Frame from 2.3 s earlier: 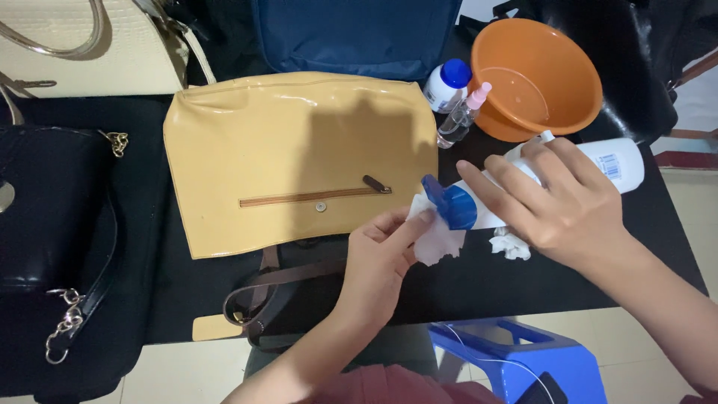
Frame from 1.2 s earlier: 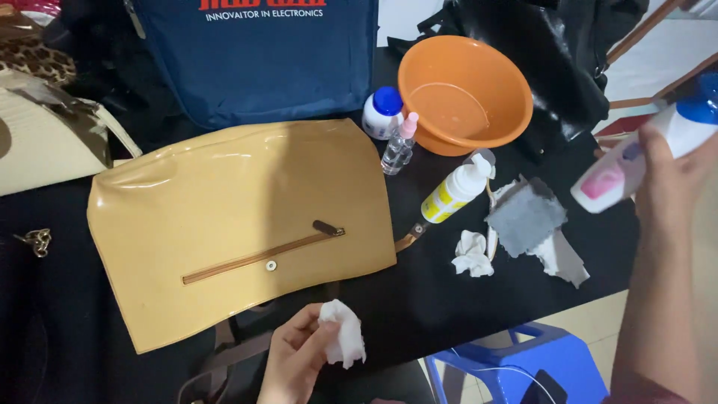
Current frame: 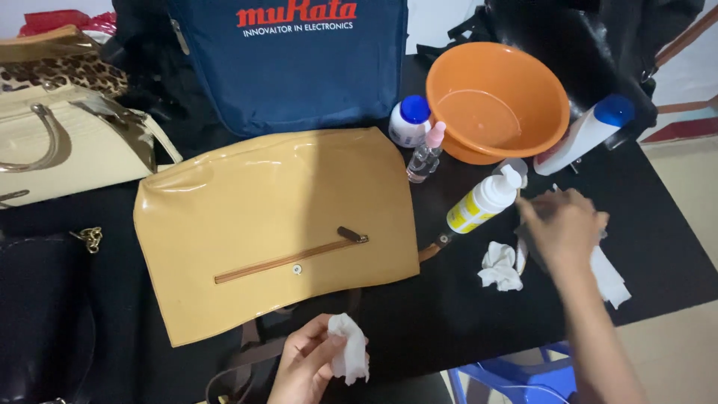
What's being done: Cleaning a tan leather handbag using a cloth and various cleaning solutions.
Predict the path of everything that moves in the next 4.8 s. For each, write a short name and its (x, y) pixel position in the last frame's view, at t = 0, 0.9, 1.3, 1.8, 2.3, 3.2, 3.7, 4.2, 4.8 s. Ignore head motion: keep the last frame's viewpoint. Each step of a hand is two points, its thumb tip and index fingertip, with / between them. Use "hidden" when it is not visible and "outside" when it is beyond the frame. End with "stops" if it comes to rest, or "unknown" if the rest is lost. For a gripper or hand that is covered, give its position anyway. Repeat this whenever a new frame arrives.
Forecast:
white cleaning wipe: (349, 347) (342, 349) (334, 350) (336, 352) (341, 353) (383, 358) (400, 381) (369, 380) (364, 381)
white foam bottle with yellow label: (481, 202) (481, 202) (481, 202) (478, 200) (482, 202) (553, 164) stops
clear plastic cap: (514, 169) (544, 171) (559, 171) (507, 175) (513, 175) (592, 138) stops
toothbrush: (522, 247) (532, 169) (603, 162) (510, 214) (515, 215) (530, 287) (404, 316) (369, 314) (364, 312)
crumpled white tissue: (500, 267) (500, 267) (500, 267) (500, 267) (500, 267) (500, 267) (497, 263) (512, 235) (469, 253)
grey cloth with zigzag edges: (541, 224) (541, 224) (541, 224) (541, 224) (541, 224) (541, 224) (541, 224) (555, 231) (528, 238)
left hand: (343, 335)/(350, 326) (335, 337)/(343, 326) (326, 340)/(335, 329) (327, 340)/(335, 328) (333, 339)/(338, 326) (378, 354)/(387, 344) (399, 373)/(403, 368) (369, 368)/(373, 363) (366, 363)/(370, 364)
right hand: (524, 201)/(535, 206) (514, 180)/(527, 161) (573, 178)/(581, 157) (471, 222)/(513, 167) (477, 210)/(525, 172) (537, 256)/(490, 263) (486, 273)/(500, 252) (520, 245)/(526, 222) (477, 254)/(474, 251)

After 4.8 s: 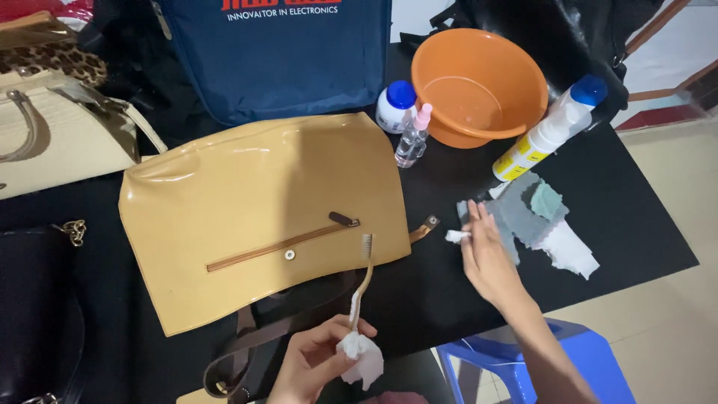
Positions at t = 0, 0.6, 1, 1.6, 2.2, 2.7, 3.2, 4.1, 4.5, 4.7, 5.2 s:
white cleaning wipe: (361, 359) (351, 318) (373, 309) (317, 284) (306, 314) (299, 307) (344, 289) (386, 214) (383, 203) (380, 225) (375, 212)
toothbrush: (359, 293) (340, 258) (359, 251) (502, 204) (567, 207) (557, 180) (561, 203) stops
crumpled white tissue: (458, 236) (475, 197) (486, 206) stops
left hand: (363, 342)/(367, 343) (344, 308)/(353, 302) (370, 299)/(375, 297) (306, 281)/(319, 270) (292, 311)/(301, 300) (285, 309)/(290, 292) (337, 295)/(334, 285) (365, 299)/(359, 280) stops
right hand: (466, 235)/(463, 232) (479, 204)/(482, 182) (361, 258)/(343, 261) (509, 207)/(508, 204) (586, 205)/(584, 211) (567, 180)/(568, 183) (370, 283)/(358, 270) (389, 226)/(378, 220) (390, 218)/(369, 210) (390, 234)/(369, 231) (388, 222)/(373, 224)

